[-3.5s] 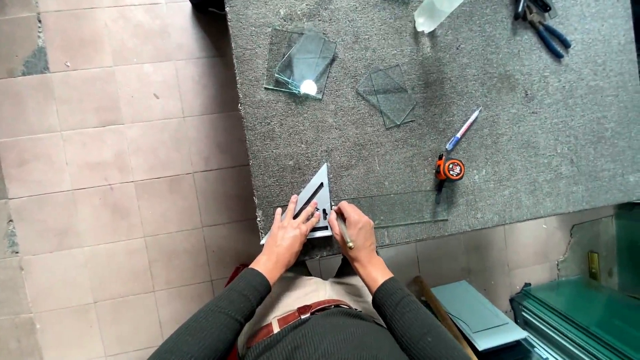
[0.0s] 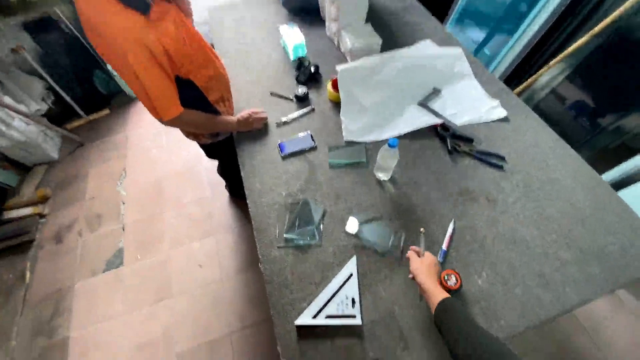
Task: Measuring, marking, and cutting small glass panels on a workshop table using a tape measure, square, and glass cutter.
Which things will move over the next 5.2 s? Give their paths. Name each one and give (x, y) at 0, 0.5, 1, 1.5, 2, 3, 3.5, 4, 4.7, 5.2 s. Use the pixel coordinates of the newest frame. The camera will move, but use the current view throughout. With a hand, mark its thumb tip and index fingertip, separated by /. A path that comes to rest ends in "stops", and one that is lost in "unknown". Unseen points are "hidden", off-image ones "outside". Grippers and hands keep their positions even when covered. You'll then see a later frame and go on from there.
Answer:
silver triangular square: (337, 301) (337, 301) (337, 301) (333, 303) (337, 304) (344, 336) (342, 335) (342, 335) (343, 331) (344, 330)
pen-style glass cutter: (422, 250) (403, 322) (422, 300) (413, 311) stops
orange tape measure: (451, 280) (451, 280) (451, 280) (440, 276) (440, 276) (405, 331) (378, 355) (405, 328) (417, 308) (421, 306)
clear glass strip: hidden (352, 353) (374, 333) stops
right hand: (407, 255)/(404, 254) (407, 326)/(397, 323) (427, 297)/(432, 281) (437, 290)/(436, 267) (436, 289)/(435, 265) (407, 312)/(393, 309) (366, 355)/(363, 335) (394, 332)/(394, 331) (411, 312)/(414, 310) (416, 310)/(417, 307)

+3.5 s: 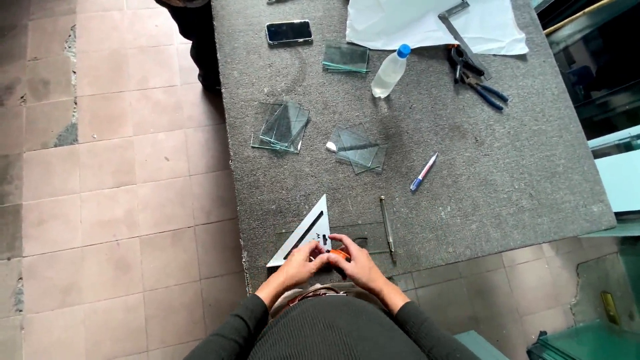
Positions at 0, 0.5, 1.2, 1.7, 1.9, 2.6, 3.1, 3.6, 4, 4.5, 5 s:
pen-style glass cutter: (388, 230) (388, 230) (388, 230) (388, 230) (388, 230) (388, 230) (388, 230) (404, 214) (425, 225) (356, 234) (326, 234)
orange tape measure: (339, 257) (368, 240) (383, 226) (387, 225) (386, 225) (386, 226) (421, 210) (422, 222) stops
left hand: (329, 255)/(324, 252) (268, 237)/(266, 239) (315, 266)/(316, 254) (312, 260)/(313, 256) (311, 259)/(312, 256) (311, 259)/(310, 258) (312, 262)/(311, 254) (313, 263)/(320, 239) stops
right hand: (329, 255)/(329, 239) (358, 241)/(358, 240) (377, 228)/(380, 227) (381, 227)/(383, 225) (382, 226)/(383, 225) (381, 227)/(382, 224) (409, 204)/(425, 197) (393, 231)/(399, 231) (409, 230)/(415, 235) (348, 233)/(347, 231) (331, 233)/(332, 235)

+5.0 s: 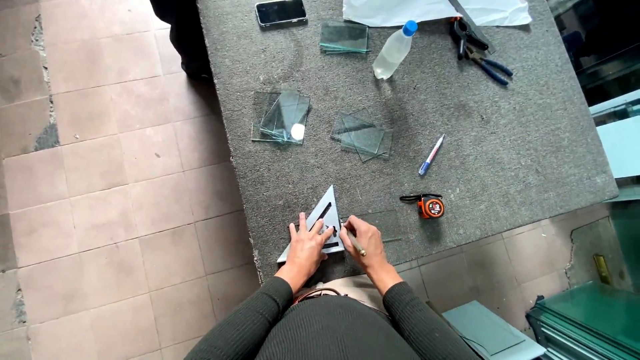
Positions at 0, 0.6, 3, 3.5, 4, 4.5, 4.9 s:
silver triangular square: (322, 223) (322, 227) (306, 182) (306, 182) (305, 181) (302, 204) (308, 232)
pen-style glass cutter: (353, 240) (378, 255) (418, 204) stops
clear glass strip: (365, 225) (365, 225) (308, 241) (301, 242) (310, 241) (310, 241) hidden
right hand: (344, 228)/(345, 230) (357, 248)/(359, 255) (332, 261)/(324, 239) (329, 233)/(323, 231) (398, 167)/(395, 167) (424, 221)/(418, 213) (413, 216)/(424, 196)

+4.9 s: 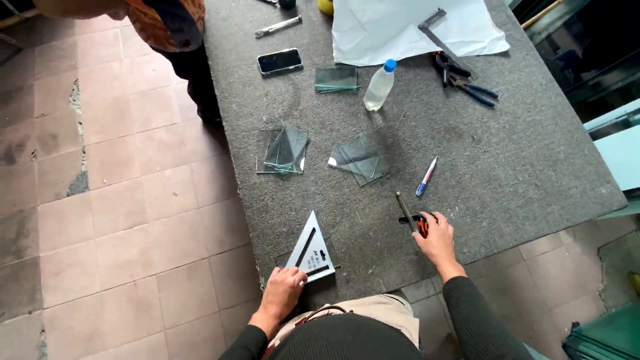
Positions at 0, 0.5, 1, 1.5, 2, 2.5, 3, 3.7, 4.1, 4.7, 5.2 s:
pen-style glass cutter: (407, 215) (407, 215) (407, 215) (407, 215) (407, 215) (407, 215) (407, 215) (407, 215) (358, 215) (365, 229) (337, 248)
orange tape measure: (425, 225) (396, 236) (341, 271) (360, 239) (356, 234) (356, 233) (366, 225) hidden hidden hidden (385, 232)
left hand: (301, 283)/(303, 282) (324, 275)/(318, 264) (317, 276)/(313, 278) (303, 289)/(303, 279) (312, 272)/(311, 276) (312, 273)/(311, 276) (314, 272)/(311, 276) (311, 277)/(305, 245) stops
right hand: (414, 233)/(422, 213) (392, 231)/(385, 223) (332, 281)/(326, 261) (353, 240)/(354, 240) (352, 236)/(352, 236) (352, 237)/(353, 235) (353, 227)/(360, 216) (369, 233)/(381, 225) (361, 221)/(366, 216) (371, 222)/(368, 217) (332, 242)/(332, 239)

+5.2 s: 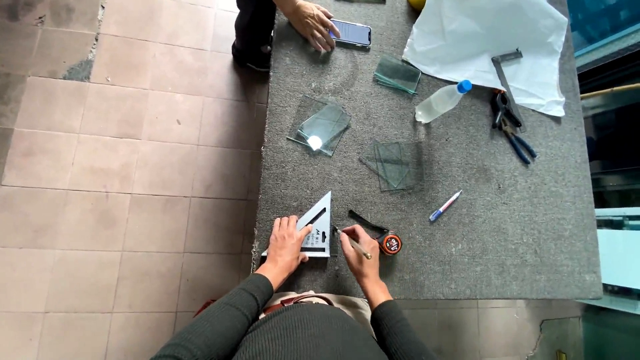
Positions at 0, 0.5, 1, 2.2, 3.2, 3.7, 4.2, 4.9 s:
silver triangular square: (314, 230) (313, 230) (312, 230) (313, 198) stops
pen-style glass cutter: (354, 245) (340, 247) (369, 255) (367, 244) (367, 244) (367, 244) hidden hidden
left hand: (304, 260)/(309, 229) (305, 260)/(309, 228) (301, 255)/(309, 235) (299, 273)/(311, 239) (332, 289)/(352, 254) (371, 227)/(394, 198) (394, 191)/(397, 164) (379, 171)/(367, 177)
right hand: (342, 235)/(342, 231) (333, 236)/(336, 239) (355, 248)/(356, 267) (336, 262)/(342, 268) (385, 280)/(381, 293) unknown

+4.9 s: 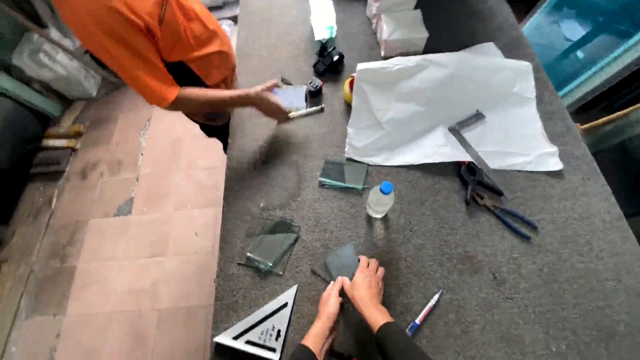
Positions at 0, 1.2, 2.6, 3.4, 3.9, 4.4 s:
pile of small clear glass panels: (340, 265) (310, 255) (309, 238) (317, 258) (324, 267) (322, 285)
left hand: (339, 278)/(337, 281) (278, 249)/(248, 238) (280, 245)/(284, 234) (322, 252)/(317, 240) (336, 257)/(298, 248) (332, 277)/(311, 260)
right hand: (344, 278)/(361, 259) (313, 252)/(316, 252) (321, 256)/(325, 242) (329, 279)/(332, 261) (335, 287)/(342, 264) (319, 303)/(324, 272)

